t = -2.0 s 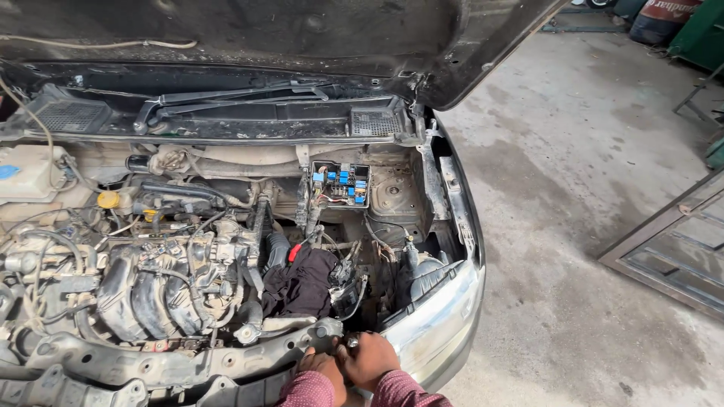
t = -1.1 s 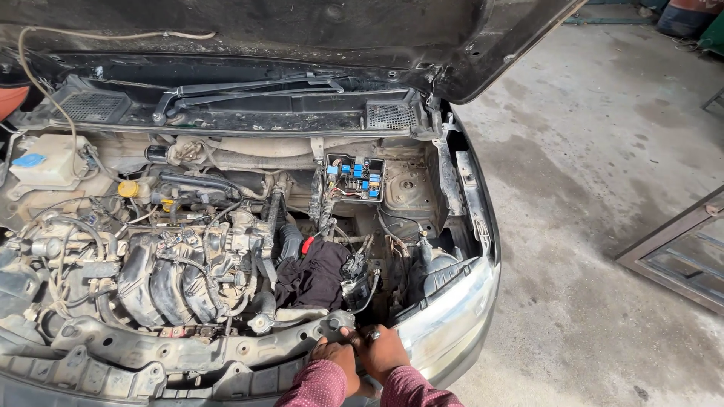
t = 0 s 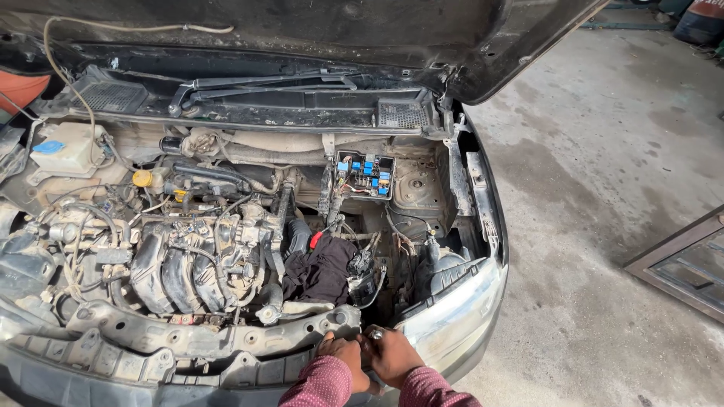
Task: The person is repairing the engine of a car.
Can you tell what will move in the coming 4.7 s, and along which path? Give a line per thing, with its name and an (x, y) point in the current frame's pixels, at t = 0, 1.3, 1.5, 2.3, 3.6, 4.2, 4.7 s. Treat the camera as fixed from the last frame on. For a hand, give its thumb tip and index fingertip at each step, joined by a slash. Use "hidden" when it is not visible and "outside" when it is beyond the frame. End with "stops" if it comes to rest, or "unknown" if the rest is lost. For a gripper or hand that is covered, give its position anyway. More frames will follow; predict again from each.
L-shaped metal socket wrench: (372, 336) (383, 323) (400, 339) (385, 330) (381, 337) (386, 337) (379, 333)
left hand: (379, 398)/(347, 360) (385, 398)/(357, 356) (386, 398)/(352, 365) (385, 392)/(352, 361) (364, 387)/(352, 363) (369, 381)/(352, 353) (377, 389)/(356, 356)
right hand: (359, 338)/(367, 345) (369, 328)/(378, 338) (392, 332)/(398, 347) (379, 322)/(386, 333) (372, 344)/(379, 344) (371, 339)/(376, 344) (368, 332)/(380, 335)

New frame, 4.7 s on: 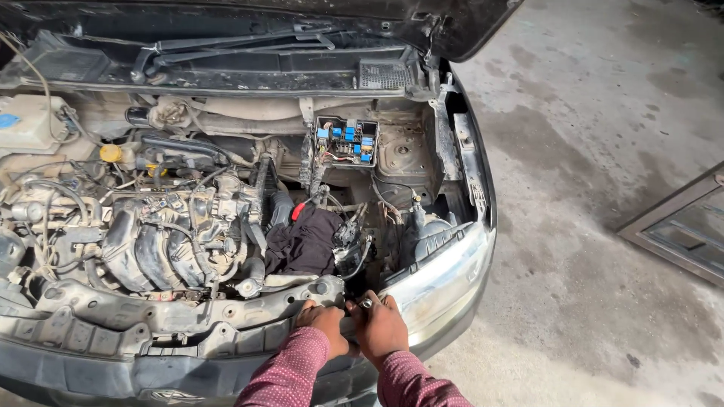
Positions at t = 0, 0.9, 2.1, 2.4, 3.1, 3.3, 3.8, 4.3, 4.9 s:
L-shaped metal socket wrench: (363, 305) (359, 300) (354, 294) (354, 293) (371, 291) (327, 295) (369, 293) (364, 287) (317, 290)
left hand: (363, 361)/(341, 330) (369, 371)/(334, 332) (369, 367)/(340, 323) (370, 365)/(340, 325) (368, 362)/(337, 323) (363, 353)/(343, 307) (371, 365)/(339, 327) (367, 366)/(344, 314) (366, 365)/(341, 314)
right hand: (351, 305)/(364, 308) (342, 305)/(360, 316) (344, 307)/(349, 311) (343, 308)/(348, 309) (364, 285)/(367, 296) (322, 301)/(340, 293) (364, 288)/(366, 300) (348, 296)/(359, 285) (308, 295)/(319, 292)

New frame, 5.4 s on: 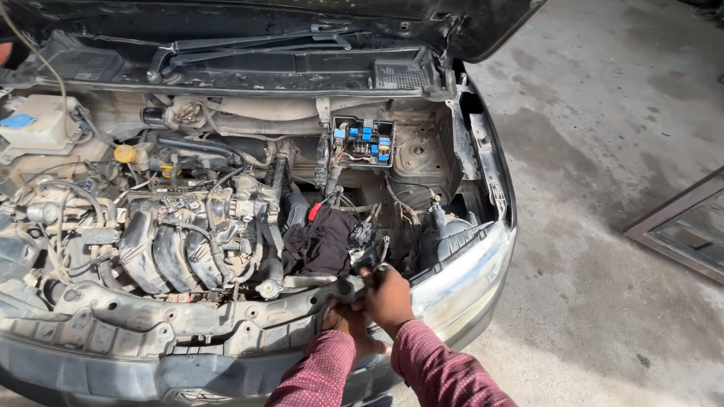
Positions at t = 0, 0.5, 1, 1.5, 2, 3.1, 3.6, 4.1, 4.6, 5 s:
L-shaped metal socket wrench: (377, 275) (379, 275) (370, 275) (395, 271) (386, 283) (383, 285) (373, 286) (396, 288) (378, 276) (398, 269)
left hand: (389, 352)/(366, 310) (389, 346)/(359, 312) (394, 351)/(366, 308) (399, 354)/(359, 323) (394, 354)/(360, 327) (393, 357)/(357, 329) (395, 355)/(363, 323) (396, 355)/(360, 324) (374, 317)/(373, 314) (381, 322)/(371, 312)
right hand: (368, 269)/(371, 279) (370, 278)/(378, 284) (358, 279)/(374, 284) (385, 268)/(382, 282) (374, 279)/(377, 297) (369, 284)/(373, 300) (362, 286)/(371, 297) (385, 279)/(382, 293) (368, 279)/(380, 286) (385, 269)/(390, 280)

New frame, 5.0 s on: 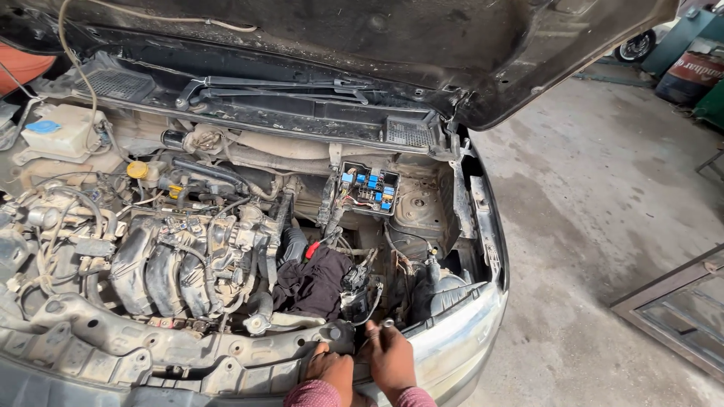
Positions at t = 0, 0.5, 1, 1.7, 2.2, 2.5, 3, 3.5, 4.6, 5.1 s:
L-shaped metal socket wrench: (380, 328) (375, 339) (381, 343) (381, 345) (379, 343) (349, 348) (369, 359) (363, 345) (363, 334) (363, 336)
left hand: (355, 383)/(347, 371) outside/(336, 384) outside/(340, 380) outside/(344, 372) outside/(342, 372) outside/(338, 369) outside/(340, 385) outside/(339, 391) outside/(345, 374) outside/(345, 370)
right hand: (367, 326)/(370, 338) (371, 330)/(364, 348) (372, 335)/(362, 352) (380, 332)/(366, 350) (377, 332)/(364, 351) (345, 342)/(350, 357) (354, 357)/(359, 360) (344, 351)/(358, 367) (350, 343)/(359, 348) (350, 337)/(361, 349)

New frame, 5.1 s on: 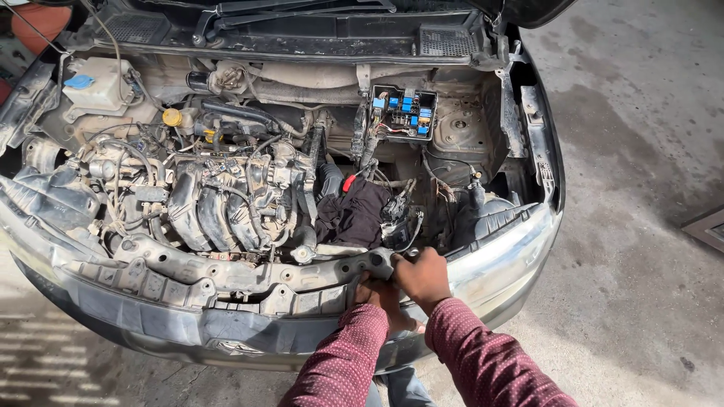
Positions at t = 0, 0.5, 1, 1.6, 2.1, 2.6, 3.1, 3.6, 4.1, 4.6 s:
L-shaped metal socket wrench: (409, 256) (423, 268) (431, 271) (472, 347) (431, 330) (426, 274) (423, 245) (399, 232) (343, 200) (316, 204)
left hand: (417, 332)/(395, 287) (424, 335)/(386, 296) (422, 332)/(387, 291) (379, 363)/(358, 313) unknown
right hand: (397, 257)/(408, 268) (421, 260)/(415, 270) (426, 264)/(419, 275) (485, 332)/(473, 335) (430, 321)/(425, 330) (425, 267)/(422, 278) (418, 241)/(417, 249) (393, 231)/(394, 236) (338, 199)/(339, 206) (309, 200)/(313, 207)

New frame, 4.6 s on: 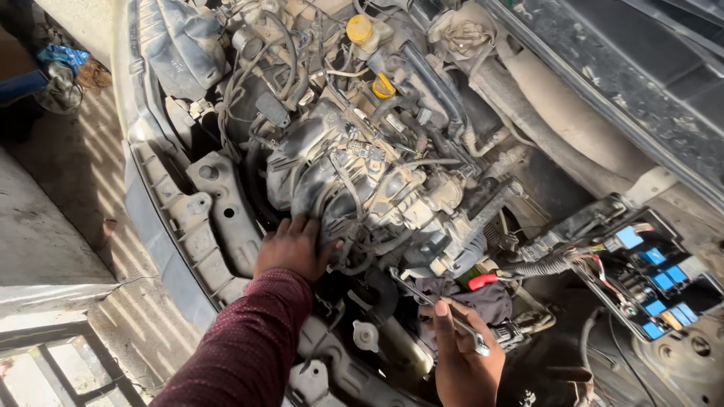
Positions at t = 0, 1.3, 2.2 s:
L-shaped metal socket wrench: (441, 310) (380, 278) (386, 261)
left hand: (340, 240)/(312, 222) (337, 247)/(306, 247) (338, 249)/(320, 247)
right hand: (438, 303)/(433, 301) (374, 273)/(379, 266) (380, 255)/(381, 255)

